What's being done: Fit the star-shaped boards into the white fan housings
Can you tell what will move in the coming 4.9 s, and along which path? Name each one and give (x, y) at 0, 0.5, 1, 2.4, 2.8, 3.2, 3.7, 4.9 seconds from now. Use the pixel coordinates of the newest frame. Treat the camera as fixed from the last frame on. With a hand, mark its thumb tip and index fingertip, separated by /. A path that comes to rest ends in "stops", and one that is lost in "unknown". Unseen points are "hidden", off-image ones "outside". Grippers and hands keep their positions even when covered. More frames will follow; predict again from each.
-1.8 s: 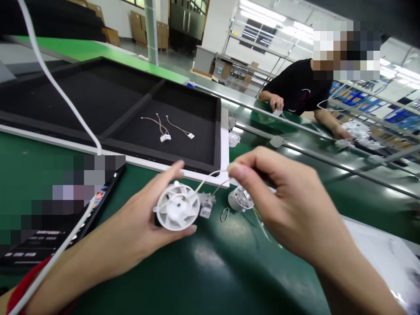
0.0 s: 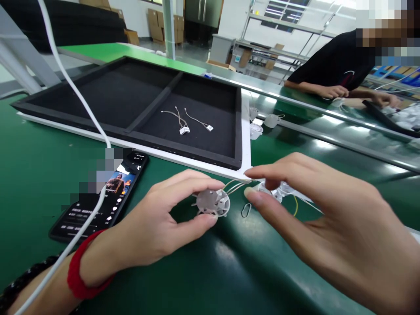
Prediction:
star-shaped board with wires: (207, 201) (207, 223) (195, 234) (212, 219) (211, 220) (213, 219) (217, 222) (215, 215)
left hand: (214, 211)/(226, 193) (218, 206)/(210, 234) (219, 202)/(210, 217) (219, 215)/(230, 200) (226, 221)/(223, 207) (229, 220)/(221, 205) (237, 228)/(220, 212) (236, 227)/(220, 210)
right hand: (251, 189)/(243, 186) (230, 224)/(214, 238) (223, 214)/(225, 244) (218, 216)/(208, 235) (212, 220)/(219, 248) (214, 226)/(213, 237) (227, 214)/(226, 244) (222, 213)/(226, 244)

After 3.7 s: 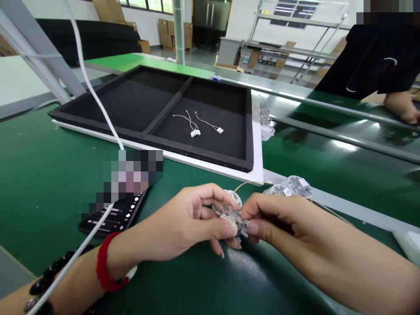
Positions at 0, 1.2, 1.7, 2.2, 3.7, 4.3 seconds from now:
white round fan housing: (232, 200) (232, 200) (230, 203) (229, 205) (218, 205) (217, 205)
star-shaped board with wires: (232, 222) (230, 215) (241, 204) (233, 186) (227, 195) (220, 201)
left hand: (254, 229)/(235, 213) (253, 228)/(234, 211) (241, 216)/(236, 193) (230, 223)/(235, 216) (217, 211)/(230, 180) (219, 210)/(223, 192)
right hand: (242, 215)/(241, 245) (236, 214)/(241, 245) (252, 200)/(254, 224) (239, 183)/(240, 201) (232, 195)/(237, 209) (223, 205)/(237, 214)

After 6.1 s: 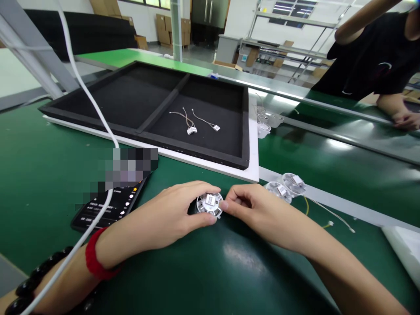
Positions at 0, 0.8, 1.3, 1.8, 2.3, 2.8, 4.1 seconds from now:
white round fan housing: (210, 206) (208, 205) (208, 206) (208, 206) (210, 205) (210, 202) (246, 202)
star-shaped board with wires: (211, 202) (209, 203) (209, 204) (208, 203) (210, 203) (210, 200) (249, 199)
left hand: (216, 214)/(221, 193) (214, 216)/(219, 193) (215, 216)/(219, 195) (218, 211)/(218, 200) (217, 220)/(220, 195) (212, 210)/(215, 174) (216, 210)/(229, 199)
right hand: (217, 204)/(232, 217) (235, 207)/(224, 214) (246, 211)/(234, 215) (236, 210)/(232, 217) (232, 204)/(236, 213) (217, 217)/(214, 205) (250, 122)/(252, 118)

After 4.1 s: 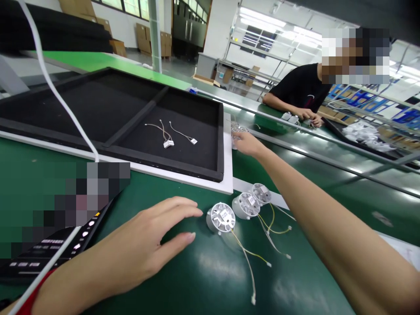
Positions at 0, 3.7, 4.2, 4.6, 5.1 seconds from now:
white round fan housing: (236, 138) hidden hidden hidden (183, 241)
star-shaped board with wires: hidden outside (355, 276) (339, 232) (183, 223)
star-shaped board with wires: hidden outside (374, 307) (313, 278) (313, 278)
right hand: (224, 137)/(227, 132) (372, 265)/(379, 267) (372, 235)/(367, 248) (372, 211)/(373, 231) (206, 200)/(216, 211)

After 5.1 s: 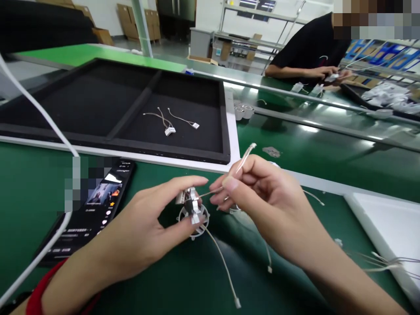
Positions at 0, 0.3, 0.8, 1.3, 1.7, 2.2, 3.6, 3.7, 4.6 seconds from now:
star-shaped board with wires: (192, 205) (190, 201) (194, 206) (202, 211) (206, 211) (204, 205) (212, 200) (209, 203) (203, 211)
left hand: (198, 212)/(208, 186) (200, 207)/(205, 183) (202, 213)/(207, 178) (189, 209)/(211, 197) (192, 223)/(216, 190) (192, 192)/(187, 198) (196, 202)/(210, 208) (195, 200)/(212, 208) (194, 200)/(201, 214)
right hand: (213, 179)/(224, 189) (233, 169)/(237, 143) (218, 199)/(203, 199) (219, 206)/(217, 221) (217, 207)/(224, 229) (209, 221)/(206, 223) (202, 204)/(210, 194) (200, 205)/(206, 192) (193, 217)/(198, 207)

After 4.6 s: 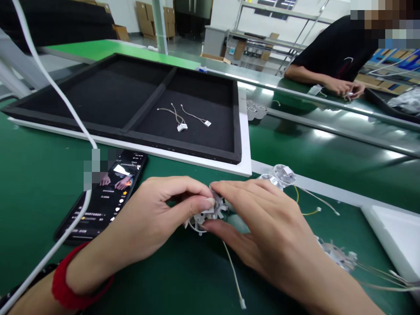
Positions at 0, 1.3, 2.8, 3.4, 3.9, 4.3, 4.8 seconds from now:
star-shaped board with wires: (215, 207) (209, 203) (215, 205) (208, 221) (209, 212) (210, 210) (203, 217)
left hand: (207, 195)/(214, 209) (222, 207)/(215, 202) (199, 236)/(216, 190) (199, 230)/(210, 213) (203, 233)/(205, 216) (208, 228)/(217, 201) (198, 228)/(214, 207)
right hand: (206, 212)/(211, 202) (223, 206)/(206, 182) (222, 201)/(229, 225) (215, 212)/(218, 233) (218, 209)/(223, 231) (218, 205)/(226, 230) (212, 217)/(217, 235)

